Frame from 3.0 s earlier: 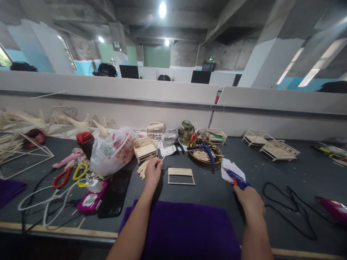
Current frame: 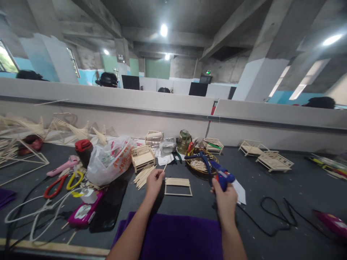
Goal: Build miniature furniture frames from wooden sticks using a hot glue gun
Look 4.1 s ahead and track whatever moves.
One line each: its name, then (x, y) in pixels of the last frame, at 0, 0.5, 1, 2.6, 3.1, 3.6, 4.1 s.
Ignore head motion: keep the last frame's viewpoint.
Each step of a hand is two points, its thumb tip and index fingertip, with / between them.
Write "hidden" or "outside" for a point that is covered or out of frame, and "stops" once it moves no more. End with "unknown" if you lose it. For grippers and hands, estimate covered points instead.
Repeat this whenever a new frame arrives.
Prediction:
blue hot glue gun: (222, 175) (234, 192) stops
thin wooden stick: (165, 168) (165, 167) (165, 168) (165, 165) (163, 163) (159, 162) (159, 161)
small green utility knife: (214, 145) (214, 145) (214, 145) hidden (189, 123) (151, 138) (155, 142)
right hand: (215, 179)/(218, 178) (237, 189)/(237, 190) (233, 199)/(239, 198) unknown

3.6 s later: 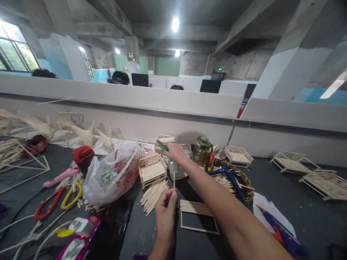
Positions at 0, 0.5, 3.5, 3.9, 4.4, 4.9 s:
thin wooden stick: (174, 183) (174, 181) (179, 186) (184, 188) (201, 198) (202, 202)
small green utility knife: (162, 146) (167, 153) stops
miniature wooden bed with railings: (238, 157) (238, 157) hidden (310, 202) stops
left hand: (177, 192)/(177, 191) (177, 191)/(176, 189) (184, 194)/(180, 191) (186, 197)/(186, 194) (190, 205)/(194, 202) (192, 207)/(194, 204)
right hand: (164, 152)/(168, 150) (173, 149)/(173, 149) unknown

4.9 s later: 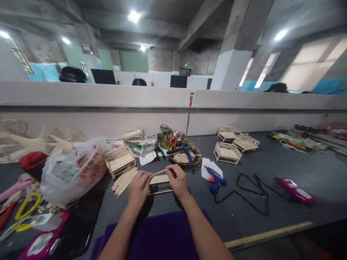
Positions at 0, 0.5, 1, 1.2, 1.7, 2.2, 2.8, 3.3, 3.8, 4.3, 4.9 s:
thin wooden stick: (159, 172) (162, 168) (160, 173) (160, 173) (157, 174) (159, 172) (161, 173) (143, 167) (143, 167) (144, 164) (143, 169)
left hand: (152, 178)/(154, 176) (140, 175)/(143, 174) (146, 176)/(147, 175) (148, 177)/(149, 178) (145, 174)/(146, 181) (147, 175)/(148, 181) (149, 178)/(151, 177) (139, 173)/(141, 172) (140, 173)/(142, 171) stops
right hand: (168, 170)/(165, 171) (176, 166)/(175, 168) (173, 169)/(173, 172) (172, 170)/(172, 172) (170, 170)/(171, 176) (171, 169)/(172, 171) (172, 170)/(172, 171) (207, 176)/(210, 182) (210, 183)/(215, 191) (215, 186)/(223, 186) (206, 186)/(212, 177)

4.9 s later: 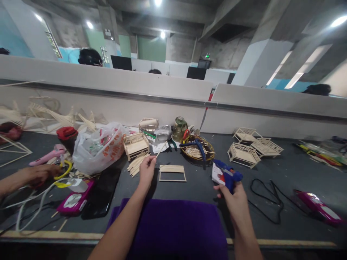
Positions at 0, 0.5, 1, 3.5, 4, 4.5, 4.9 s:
blue hot glue gun: (230, 176) (184, 174) (176, 173) (225, 180) stops
thin wooden stick: (157, 155) (154, 157) (155, 156) (158, 148) stops
miniature wooden bed with railings: (243, 155) (243, 155) (243, 155) (231, 143) (219, 140) stops
right hand: (220, 182)/(226, 175) (182, 181)/(182, 174) (175, 178)/(176, 171) (231, 139)/(229, 141) (219, 137)/(217, 139) (222, 140)/(219, 142) (218, 145)/(220, 141)

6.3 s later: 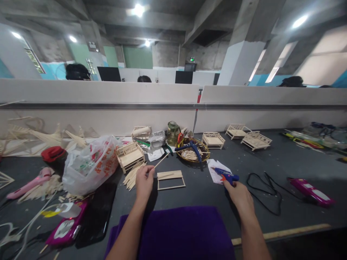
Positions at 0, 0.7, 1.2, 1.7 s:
blue hot glue gun: (227, 176) (207, 163) (203, 177) (207, 178)
right hand: (225, 181)/(228, 186) (201, 175)/(202, 170) (199, 185)/(199, 182) (200, 185)/(200, 181)

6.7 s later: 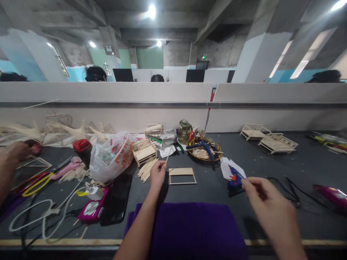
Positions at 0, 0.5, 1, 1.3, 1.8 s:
blue hot glue gun: (235, 181) (235, 176) (245, 174) (211, 167) (185, 176)
right hand: (246, 187)/(246, 189) (233, 174)/(249, 179) (244, 180)/(255, 178) (206, 174)/(207, 168) (186, 183)/(185, 179)

